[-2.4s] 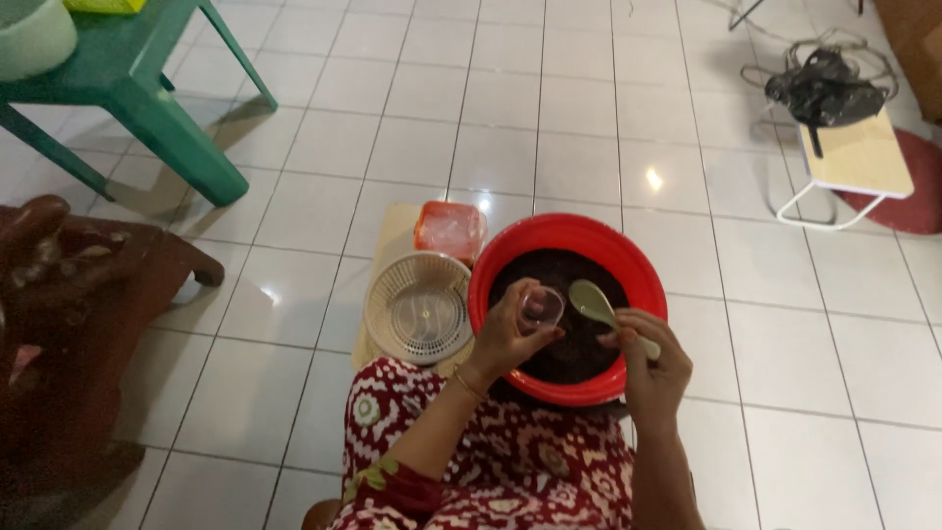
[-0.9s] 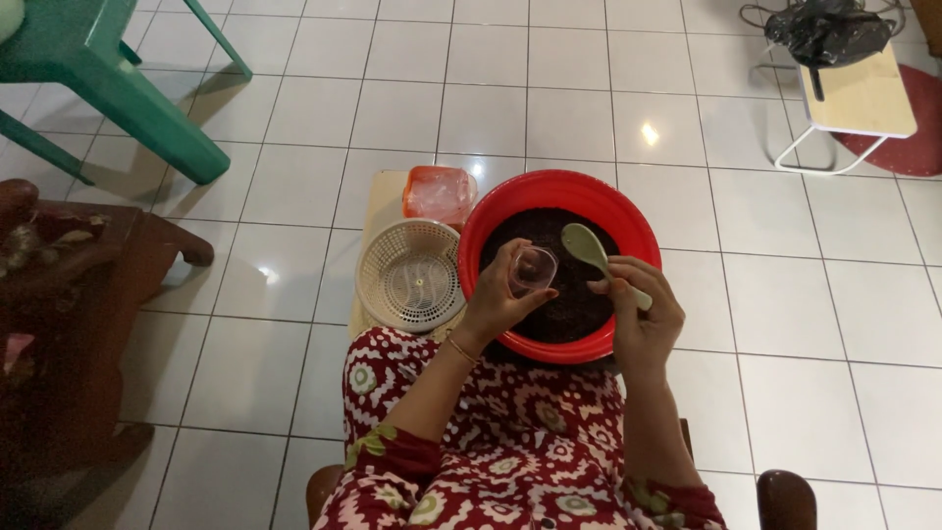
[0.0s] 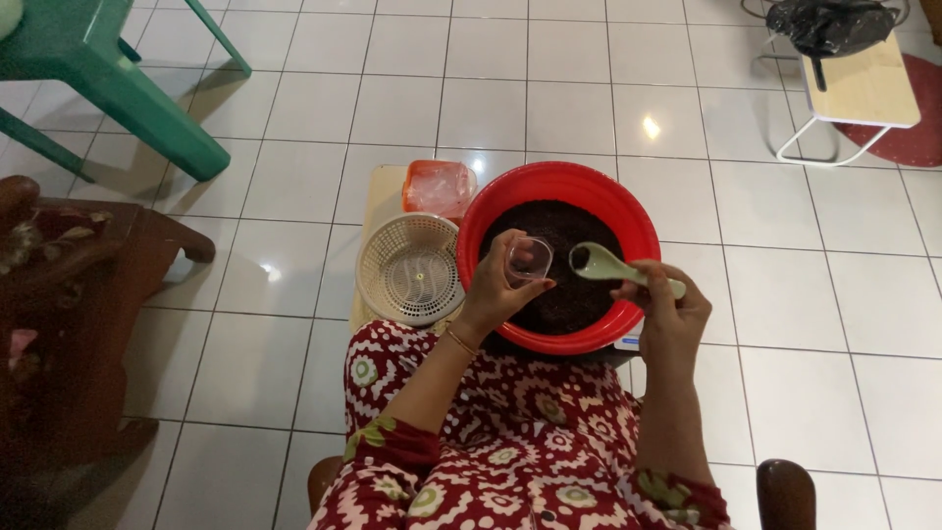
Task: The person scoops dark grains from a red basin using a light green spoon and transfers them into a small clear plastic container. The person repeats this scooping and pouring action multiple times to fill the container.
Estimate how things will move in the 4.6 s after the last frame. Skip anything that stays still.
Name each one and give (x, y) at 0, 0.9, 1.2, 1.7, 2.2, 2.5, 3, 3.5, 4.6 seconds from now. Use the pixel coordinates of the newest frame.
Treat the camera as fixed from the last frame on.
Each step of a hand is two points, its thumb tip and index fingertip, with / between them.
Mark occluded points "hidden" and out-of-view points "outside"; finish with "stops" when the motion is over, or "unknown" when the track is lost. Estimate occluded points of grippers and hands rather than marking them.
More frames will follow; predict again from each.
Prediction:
light green spoon: (620, 269) (593, 271) (618, 253) (613, 257) (610, 269) (600, 252) (605, 292) (626, 268) (613, 285)
right hand: (654, 271)/(637, 269) (610, 265)/(602, 263) (648, 257)/(635, 253) (620, 258)/(617, 256) (637, 268)/(624, 266) (628, 264)/(618, 259) (605, 286)/(606, 288) (658, 271)/(641, 267) (645, 279)/(628, 278)

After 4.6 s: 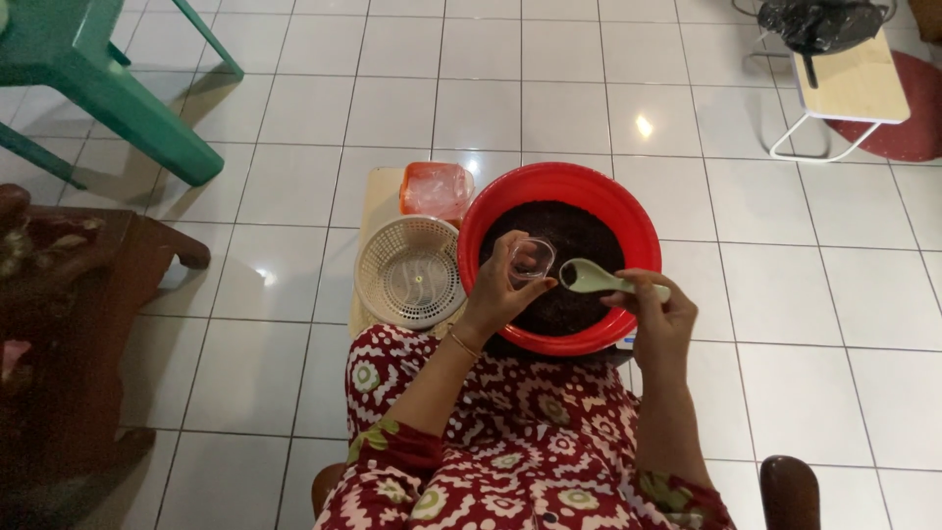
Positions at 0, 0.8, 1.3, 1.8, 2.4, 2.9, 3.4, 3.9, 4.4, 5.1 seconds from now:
light green spoon: (609, 283) (570, 284) (604, 254) (587, 273) (607, 257) (595, 297) (592, 296) (602, 255) (620, 284) (625, 280)
right hand: (641, 276)/(624, 276) (579, 276)/(575, 275) (632, 265)/(621, 259) (593, 272)/(591, 271) (639, 264)/(625, 260) (603, 287)/(603, 289) (622, 283)/(608, 286) (623, 270)/(613, 263) (625, 281)/(624, 280) (640, 276)/(633, 274)

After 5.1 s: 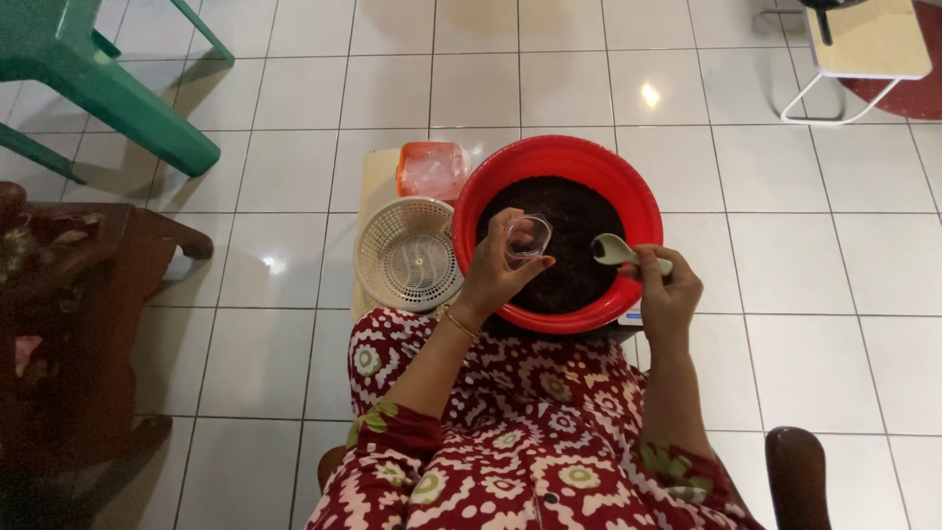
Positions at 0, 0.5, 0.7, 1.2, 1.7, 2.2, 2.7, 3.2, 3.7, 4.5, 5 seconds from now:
light green spoon: (627, 255) (612, 264) (623, 258) (618, 235) (605, 256) (601, 272) (610, 240) (616, 263) (616, 254) (599, 257) (610, 238)
right hand: (642, 249)/(635, 248) (632, 257)/(621, 257) (655, 253)/(639, 251) (630, 240)/(626, 237) (614, 254)/(612, 253) (609, 260)/(604, 265) (642, 246)/(627, 242) (625, 255)/(624, 256) (651, 250)/(635, 250) (609, 253)/(606, 249) (642, 248)/(628, 242)

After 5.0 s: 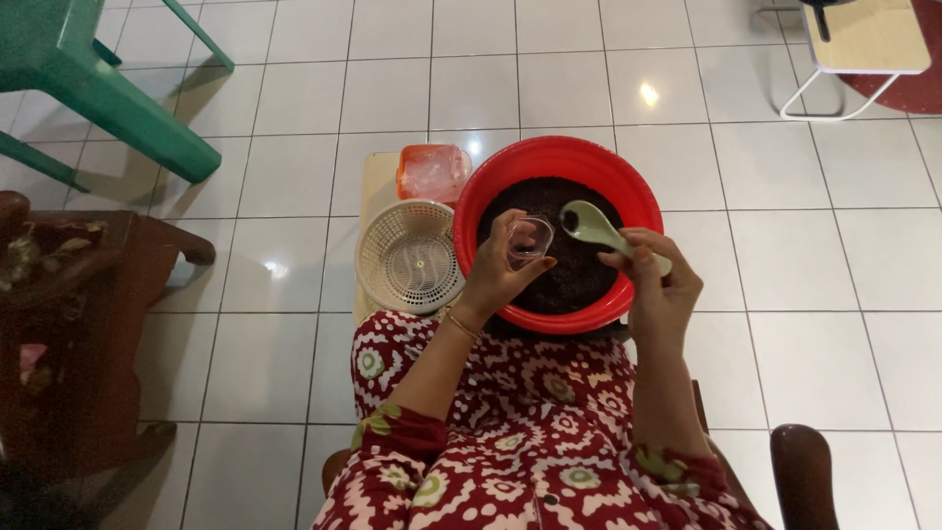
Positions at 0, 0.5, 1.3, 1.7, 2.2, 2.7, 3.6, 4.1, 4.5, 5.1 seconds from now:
light green spoon: (609, 236) (620, 279) (602, 275) (616, 261) (609, 238) (598, 262) (614, 279) (604, 272) (608, 233) (601, 275)
right hand: (642, 245)/(628, 240) (624, 265)/(626, 269) (604, 264)/(606, 265) (648, 254)/(634, 255) (622, 249)/(617, 244) (615, 257)/(607, 256) (625, 259)/(623, 268) (637, 255)/(621, 263) (643, 243)/(628, 239) (611, 259)/(606, 266)

